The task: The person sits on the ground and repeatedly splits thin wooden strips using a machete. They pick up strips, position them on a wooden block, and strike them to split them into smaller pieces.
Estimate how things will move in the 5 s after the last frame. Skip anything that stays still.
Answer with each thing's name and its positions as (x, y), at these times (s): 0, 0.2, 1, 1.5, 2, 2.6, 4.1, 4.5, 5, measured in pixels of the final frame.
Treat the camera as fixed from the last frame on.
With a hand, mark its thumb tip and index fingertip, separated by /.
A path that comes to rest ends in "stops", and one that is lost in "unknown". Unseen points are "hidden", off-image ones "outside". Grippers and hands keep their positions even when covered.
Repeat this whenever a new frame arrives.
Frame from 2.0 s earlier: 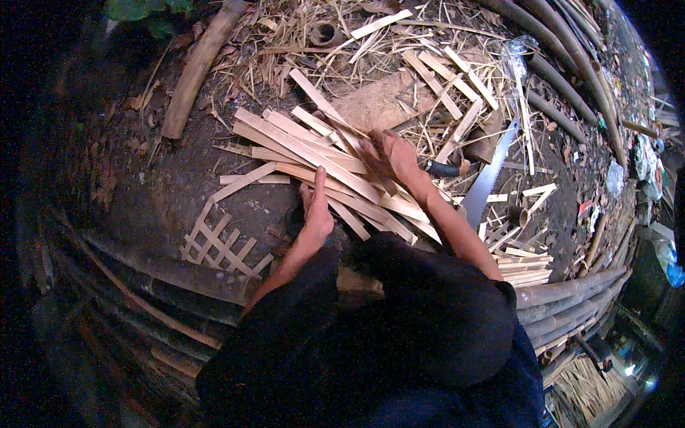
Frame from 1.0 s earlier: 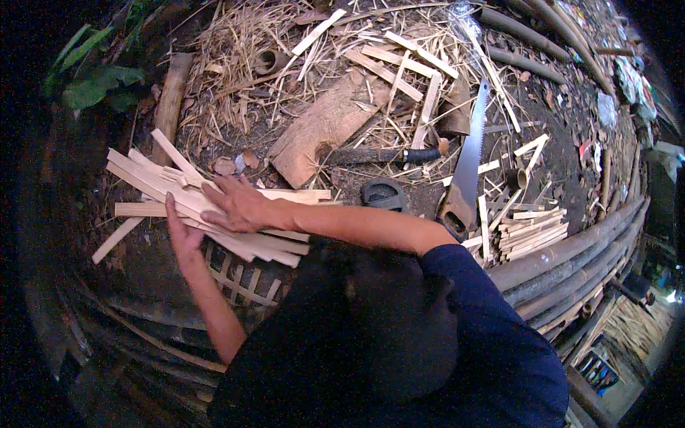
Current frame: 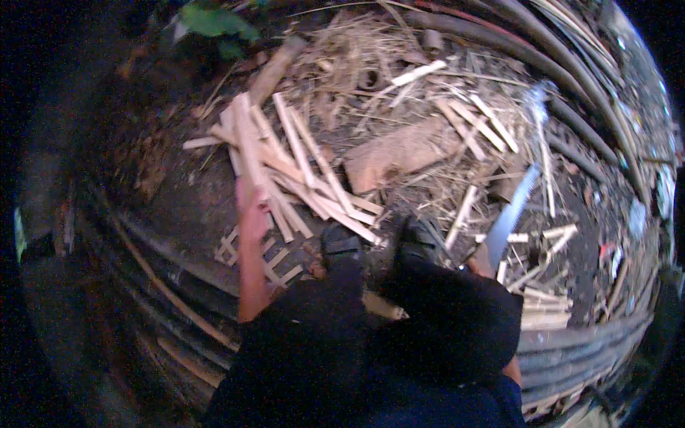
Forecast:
black-handled machete: (439, 242) (442, 242) (422, 197) (440, 205) (365, 152) (392, 174) (418, 179) (378, 163) (383, 145)
flat bamboo strip: (247, 144) (224, 149) (197, 190) (372, 119) (384, 134) (391, 140) (368, 119) (361, 167) (361, 180)
left hand: (251, 194)/(241, 181) (198, 183)/(210, 169) (84, 175)/(115, 142) (305, 75)/(315, 68) (303, 90)/(324, 97) (307, 101)/(328, 117) (374, 118)/(366, 107) (358, 176)/(355, 170) (344, 221)/(340, 224)
right hand: (454, 276)/(464, 262) (449, 299)/(461, 286) (424, 228)/(431, 224) (443, 241)/(445, 240) (394, 198)/(396, 194) (412, 206)/(412, 205) (430, 206)/(439, 199) (415, 206)/(427, 185) (431, 190)/(441, 174)

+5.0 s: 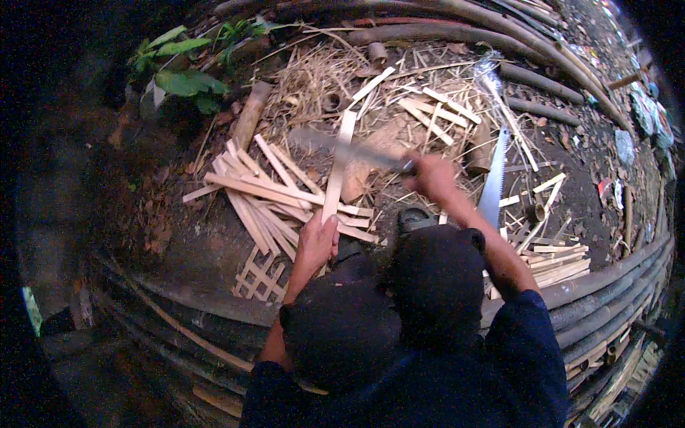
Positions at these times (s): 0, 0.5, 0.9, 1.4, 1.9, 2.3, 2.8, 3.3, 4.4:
black-handled machete: (359, 153) (363, 160) (426, 115) (408, 177) (373, 182) (407, 175) (416, 185) (415, 181) (428, 172)
flat bamboo strip: (337, 177) (345, 184) (306, 167) (347, 134) (337, 151) (352, 163) (551, 229) (543, 244) (543, 244)
flat bamboo strip: hidden hidden hidden hidden hidden hidden hidden (263, 171) (309, 146)
left hand: (337, 220)/(335, 225) (334, 221)/(336, 211) (312, 205)/(315, 199) (319, 117)/(321, 113) (325, 149)/(325, 156) (296, 139)/(300, 148) (351, 201)/(349, 192) (278, 182)/(247, 176) (318, 156)/(322, 162)
right hand: (408, 177)/(412, 161) (417, 185)/(418, 167) (445, 156)/(453, 150) (419, 205)/(426, 209) (396, 200)/(403, 200) (412, 194)/(424, 174) (522, 251)/(527, 250) (433, 215)/(441, 200) (439, 215)/(445, 191)

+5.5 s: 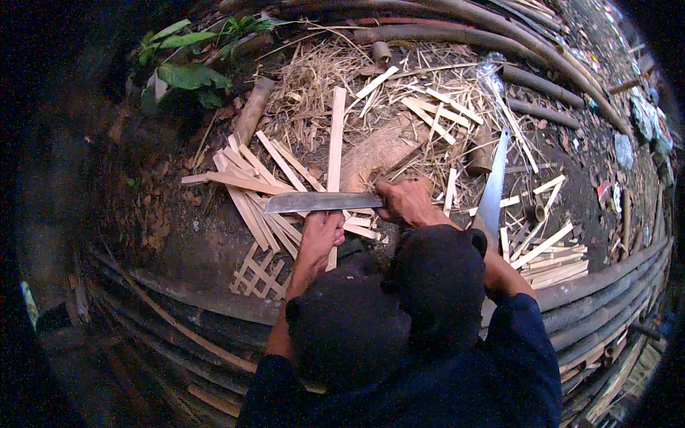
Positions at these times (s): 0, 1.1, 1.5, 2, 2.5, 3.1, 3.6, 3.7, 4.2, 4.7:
black-handled machete: (334, 201) (414, 185) (375, 171) (364, 175) (395, 169) (368, 167) (397, 170) (396, 153) (362, 133) (381, 127)
flat bamboo strip: (335, 171) (337, 132) (369, 142) (357, 137) (358, 128) (355, 129) (329, 122) (319, 121) (344, 174) (344, 170)
left hand: (340, 210)/(341, 216) (277, 111)/(282, 108) (290, 129)/(307, 140) (271, 134)/(296, 128) (280, 110)/(297, 114) (277, 122)/(300, 120) (332, 119)/(326, 118) (330, 127)/(328, 125) (343, 188)/(347, 190) (333, 197)/(343, 196)
right hand: (385, 206)/(386, 196) (418, 208)/(424, 196) (389, 196)/(395, 196) (388, 197)/(395, 198) (406, 194)/(412, 200) (390, 187)/(394, 191) (408, 190)/(415, 195) (412, 184)/(421, 177) (414, 154)/(417, 139) (423, 160)/(428, 144)

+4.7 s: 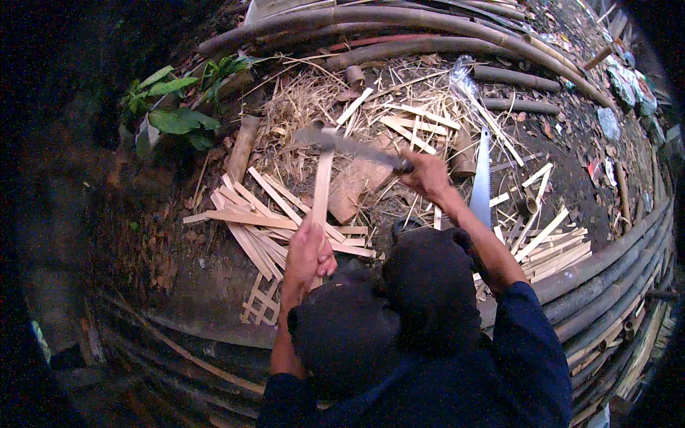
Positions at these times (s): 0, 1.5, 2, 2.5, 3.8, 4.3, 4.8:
black-handled machete: (359, 150) (400, 185) (400, 185) (401, 182) (416, 198) (413, 200) (420, 206)
flat bamboo strip: (321, 198) (554, 237) (547, 245) stops
flat bamboo strip: hidden hidden (276, 197) (277, 189) (336, 181) (337, 185) (331, 189)
left hand: (318, 223)/(328, 221) (340, 224)/(339, 230) (279, 218)/(274, 216) (278, 192)/(259, 194) (276, 164)/(277, 166) (272, 172)/(254, 166) (295, 176)/(284, 183)
right hand: (403, 175)/(405, 159) (533, 250)/(539, 253) (448, 215)/(455, 198) (429, 213)/(432, 198) (423, 234)/(428, 229) (423, 237)/(427, 229) (431, 242)/(434, 238)

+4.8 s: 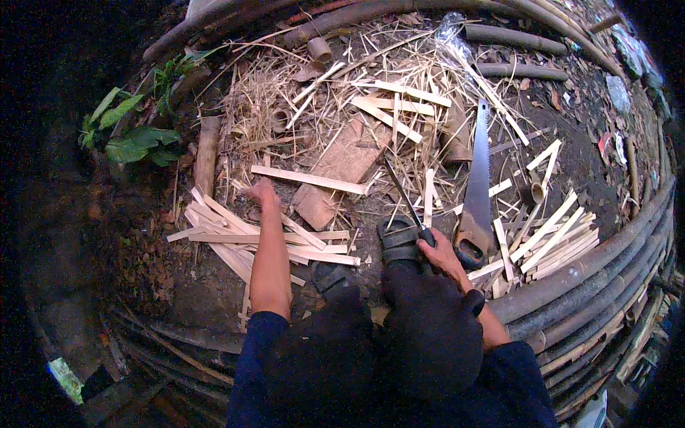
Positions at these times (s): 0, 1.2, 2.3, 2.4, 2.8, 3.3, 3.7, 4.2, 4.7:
black-handled machete: (407, 201) (322, 207) (285, 201) (285, 200) (367, 190) (379, 183) (289, 187) (299, 184) (368, 177)
flat bamboo strip: (308, 179) (290, 188) (326, 187) (325, 187) (325, 183) (310, 174) (308, 171) (302, 166) (271, 149)
left hand: (266, 171)/(257, 180) (197, 192)/(211, 185) (219, 205)/(246, 205) (225, 203)/(249, 204) (228, 193)/(251, 193) (206, 182)/(229, 171) (207, 177)/(239, 178) (212, 173)/(237, 166) (285, 143)/(277, 141)
right hand: (421, 241)/(425, 234) (351, 238)/(355, 223) (334, 239)/(342, 221) (332, 238)/(340, 222) (380, 210)/(387, 207) (392, 203)/(400, 202) (332, 226)/(339, 213) (338, 220)/(346, 211) (380, 203)/(388, 193)

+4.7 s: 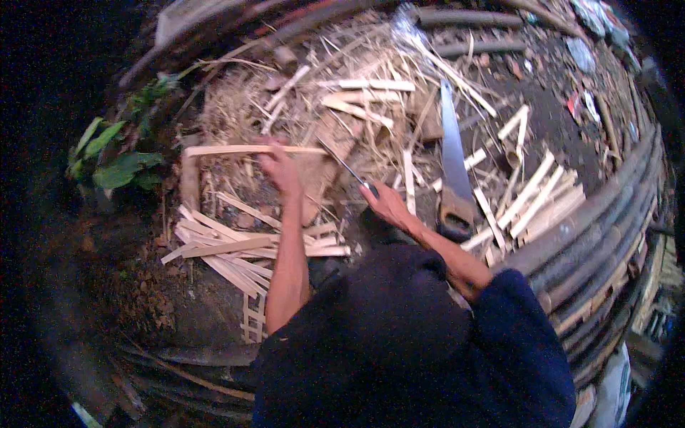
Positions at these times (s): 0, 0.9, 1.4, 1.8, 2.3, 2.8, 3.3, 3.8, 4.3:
black-handled machete: (349, 168) (288, 218) (287, 219) (336, 99) (355, 103) (385, 164) stops
flat bamboo strip: (255, 150) (246, 242) (253, 232) (271, 243) (241, 254) (234, 167) (317, 209) (480, 172) (540, 219)
left hand: (267, 143)/(259, 143) (270, 245)/(281, 238) (286, 243)/(289, 238) (294, 272)/(297, 247) (270, 274)/(277, 264) (236, 169)/(252, 158) (218, 151)/(241, 146) (297, 161)/(297, 149) (242, 248)/(236, 243)
right hand: (363, 190)/(370, 180) (352, 209)/(339, 193) (348, 219)/(345, 200) (359, 124)/(367, 115) (388, 133)/(397, 124) (316, 209)/(313, 209) (346, 242)/(347, 239) (460, 221)/(458, 219) (478, 188)/(490, 176)

